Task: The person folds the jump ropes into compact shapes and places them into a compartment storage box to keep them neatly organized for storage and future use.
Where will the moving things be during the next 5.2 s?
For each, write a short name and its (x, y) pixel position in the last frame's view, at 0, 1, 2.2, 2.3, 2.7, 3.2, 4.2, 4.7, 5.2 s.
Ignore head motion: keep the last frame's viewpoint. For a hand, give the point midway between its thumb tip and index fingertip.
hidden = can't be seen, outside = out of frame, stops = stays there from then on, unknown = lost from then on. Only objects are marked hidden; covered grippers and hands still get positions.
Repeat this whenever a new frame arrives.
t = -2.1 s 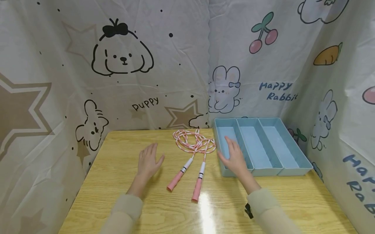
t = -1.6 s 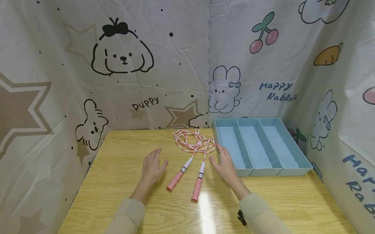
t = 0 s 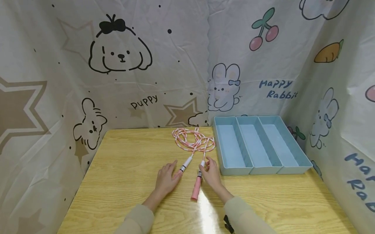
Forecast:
pink and white jump rope: (193, 153) (193, 153) (193, 154) (193, 154) (192, 153) (191, 152) (194, 156) (195, 158) (199, 164)
left hand: (179, 165) (183, 169) (183, 169) (183, 169) (182, 167) (183, 164) (188, 165) (191, 169) (195, 174)

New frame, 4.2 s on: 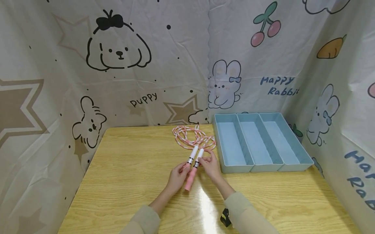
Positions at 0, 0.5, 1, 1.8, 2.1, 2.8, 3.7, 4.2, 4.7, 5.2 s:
pink and white jump rope: (194, 155) (195, 157) (199, 163) (199, 164) (198, 164) (197, 163) (192, 159) (195, 160) (194, 158) (188, 152)
left hand: (189, 163) (191, 167) (196, 172) (198, 180) (197, 178) (195, 180) (191, 177) (191, 179) (192, 175) (188, 167)

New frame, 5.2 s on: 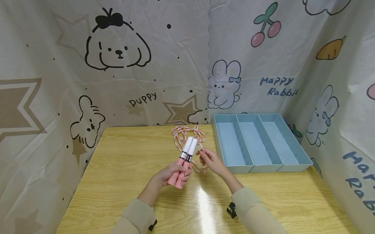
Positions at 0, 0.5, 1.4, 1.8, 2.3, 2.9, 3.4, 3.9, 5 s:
pink and white jump rope: (187, 153) (185, 152) (180, 149) (178, 148) (178, 147) (174, 144) (173, 145) (175, 146) (185, 154)
left hand: (188, 167) (186, 165) (182, 160) (180, 158) (179, 155) (176, 153) (174, 153) (177, 154) (182, 166)
right hand: (198, 153) (197, 156) (198, 157) (198, 159) (199, 160) (201, 161) (201, 163) (202, 163) (198, 165)

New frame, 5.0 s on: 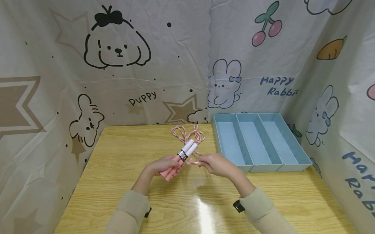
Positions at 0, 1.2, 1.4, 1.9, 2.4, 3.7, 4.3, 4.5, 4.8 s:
pink and white jump rope: (185, 153) (187, 164) (187, 164) (188, 165) (189, 166) (190, 172) (191, 172) (191, 171) (190, 168)
left hand: (182, 165) (184, 174) (186, 174) (188, 173) (189, 174) (188, 180) (188, 181) (188, 181) (187, 178)
right hand: (198, 164) (192, 165) stops

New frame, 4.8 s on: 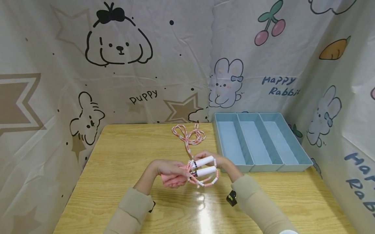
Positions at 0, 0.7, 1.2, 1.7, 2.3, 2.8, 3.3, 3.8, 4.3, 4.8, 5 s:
pink and white jump rope: (192, 168) (189, 155) (186, 150) (185, 148) (184, 146) (183, 145) (181, 143) (181, 144) (183, 149) (186, 155) (188, 159)
left hand: (188, 177) (184, 166) (183, 161) (182, 158) (183, 154) (182, 152) (179, 149) (179, 151) (179, 156) (184, 163) (185, 167)

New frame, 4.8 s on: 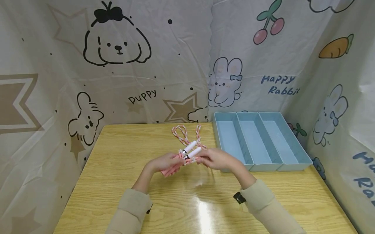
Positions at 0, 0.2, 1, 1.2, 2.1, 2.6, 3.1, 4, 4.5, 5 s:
pink and white jump rope: (185, 155) (187, 158) (191, 170) (191, 170) (193, 172) (191, 166) (188, 159) (183, 147) (181, 144) (180, 144)
left hand: (183, 163) (184, 166) (188, 177) (188, 178) (191, 181) (188, 175) (185, 166) (183, 154) (181, 151) (180, 150)

